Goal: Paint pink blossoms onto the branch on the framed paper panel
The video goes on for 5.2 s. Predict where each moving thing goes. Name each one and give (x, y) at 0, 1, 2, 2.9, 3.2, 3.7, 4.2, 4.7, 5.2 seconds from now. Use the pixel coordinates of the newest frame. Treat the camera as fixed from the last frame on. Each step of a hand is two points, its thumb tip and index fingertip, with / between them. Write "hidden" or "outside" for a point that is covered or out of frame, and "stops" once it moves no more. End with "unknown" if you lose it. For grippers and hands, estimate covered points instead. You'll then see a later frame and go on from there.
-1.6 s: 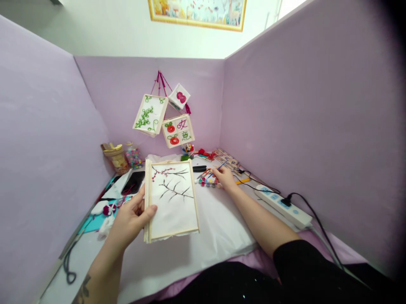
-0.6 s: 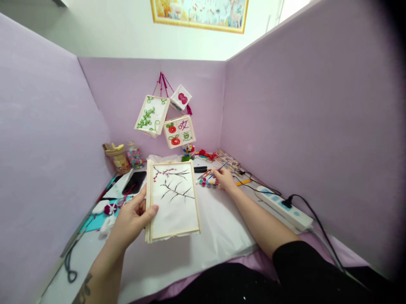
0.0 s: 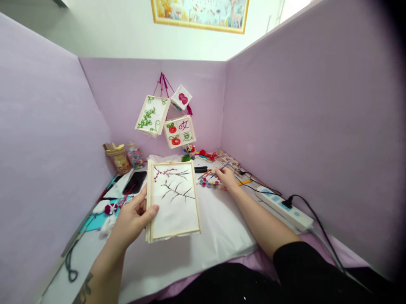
long blue paintbrush: (221, 170) (220, 170) (222, 170) (213, 172) (213, 172) (214, 172) (214, 172) (217, 170) (240, 159)
right hand: (215, 170)/(214, 173) (216, 173)/(214, 173) (217, 172)/(215, 173) (209, 174)/(208, 177) (209, 175)/(208, 177) (210, 174)/(209, 177) (209, 174)/(209, 177) (212, 171)/(212, 174) (229, 161)/(229, 159)

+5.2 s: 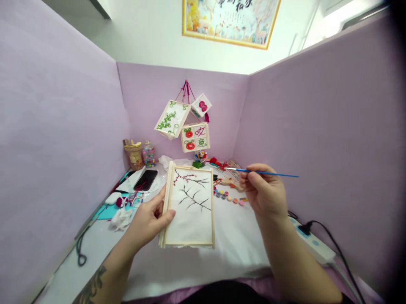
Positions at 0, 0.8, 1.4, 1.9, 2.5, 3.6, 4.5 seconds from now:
wood-framed paper lantern with branch painting: (189, 205) (197, 213) stops
long blue paintbrush: (261, 172) (258, 213) (249, 218) (246, 216) stops
left hand: (173, 209)/(170, 185) (178, 220)/(177, 189) stops
right hand: (249, 172)/(249, 170) (210, 200)/(207, 199) (206, 202)/(203, 203) stops

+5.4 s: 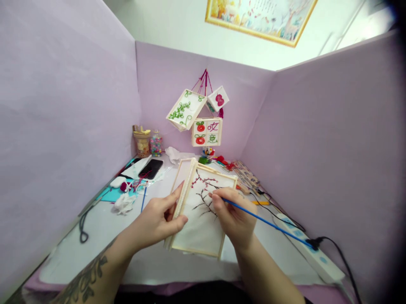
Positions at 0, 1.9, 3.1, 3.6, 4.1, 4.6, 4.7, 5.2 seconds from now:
wood-framed paper lantern with branch painting: (202, 209) hidden (174, 185) (174, 183) (180, 185) (184, 188) stops
long blue paintbrush: (260, 219) (272, 185) (273, 185) (257, 183) (240, 181) (230, 182) stops
right hand: (214, 197)/(211, 198) (254, 177)/(254, 177) (257, 176)/(256, 177) (243, 179)/(244, 180) (231, 181)/(229, 182) (223, 183)/(222, 185) stops

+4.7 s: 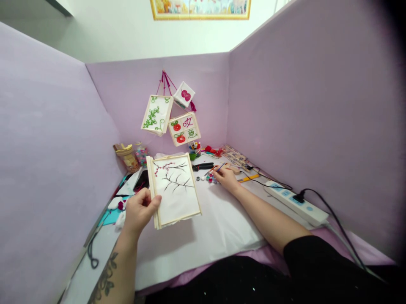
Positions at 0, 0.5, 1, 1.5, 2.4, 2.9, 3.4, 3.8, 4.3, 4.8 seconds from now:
wood-framed paper lantern with branch painting: (174, 190) (174, 191) (174, 191) (178, 195) (183, 204) (183, 208) (186, 210) (189, 214) stops
long blue paintbrush: (218, 169) (218, 169) (220, 168) (251, 150) (214, 177) (231, 174) (230, 177) (237, 193) (234, 208) (234, 208)
left hand: (158, 196)/(147, 207) (157, 196)/(146, 207) (158, 197)/(147, 207) (163, 200)/(151, 212) (162, 198)/(154, 211) (162, 200)/(153, 214) (167, 208)/(154, 221) (170, 213)/(156, 226) (172, 215)/(157, 228) (173, 216)/(157, 228)
right hand: (213, 172)/(213, 174) (213, 173)/(213, 174) (214, 171)/(214, 172) (239, 149)/(237, 147) (206, 177)/(205, 177) (220, 171)/(216, 174) (196, 181)/(196, 182) (198, 193)/(195, 194) (196, 198)/(191, 200) (195, 199)/(191, 201)

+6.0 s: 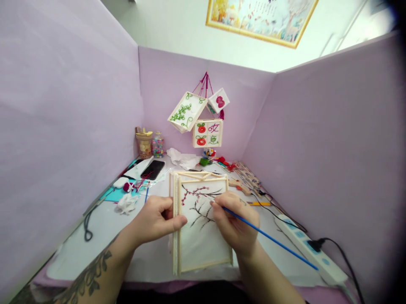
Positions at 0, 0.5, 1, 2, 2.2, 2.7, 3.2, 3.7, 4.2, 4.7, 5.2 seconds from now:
long blue paintbrush: (261, 232) (264, 233) (261, 233) (258, 232) (259, 231) (258, 231) (259, 230) (256, 230) (303, 214) (293, 222) (267, 221)
left hand: (184, 217)/(165, 223) (184, 217)/(165, 224) (184, 217)/(165, 224) (184, 217)/(165, 223) (184, 216)/(166, 222) (184, 217)/(166, 223) (184, 217)/(165, 223) (184, 217)/(165, 223) (182, 211)/(165, 219) (181, 206)/(164, 213) (181, 210)/(165, 218)
right hand: (215, 206)/(212, 208) (215, 205)/(213, 207) (214, 206)/(212, 208) (213, 206)/(211, 208) (213, 206)/(211, 208) (213, 206)/(210, 207) (214, 206)/(211, 207) (213, 204)/(209, 206) (257, 194)/(258, 196) (261, 201)/(260, 200) (221, 202)/(219, 202)

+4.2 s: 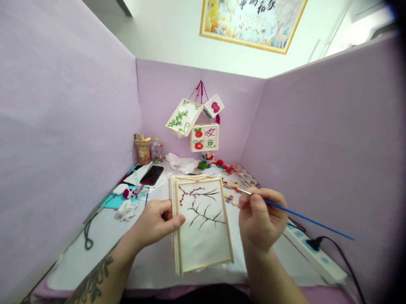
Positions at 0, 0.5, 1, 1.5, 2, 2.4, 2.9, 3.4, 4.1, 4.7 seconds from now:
long blue paintbrush: (294, 213) (287, 221) (262, 221) (263, 235) (260, 238) (258, 237) (257, 236) (256, 235) (257, 234) (261, 236)
right hand: (251, 195)/(253, 198) (256, 202)/(256, 201) (218, 205)/(216, 204) (218, 209)/(214, 211) stops

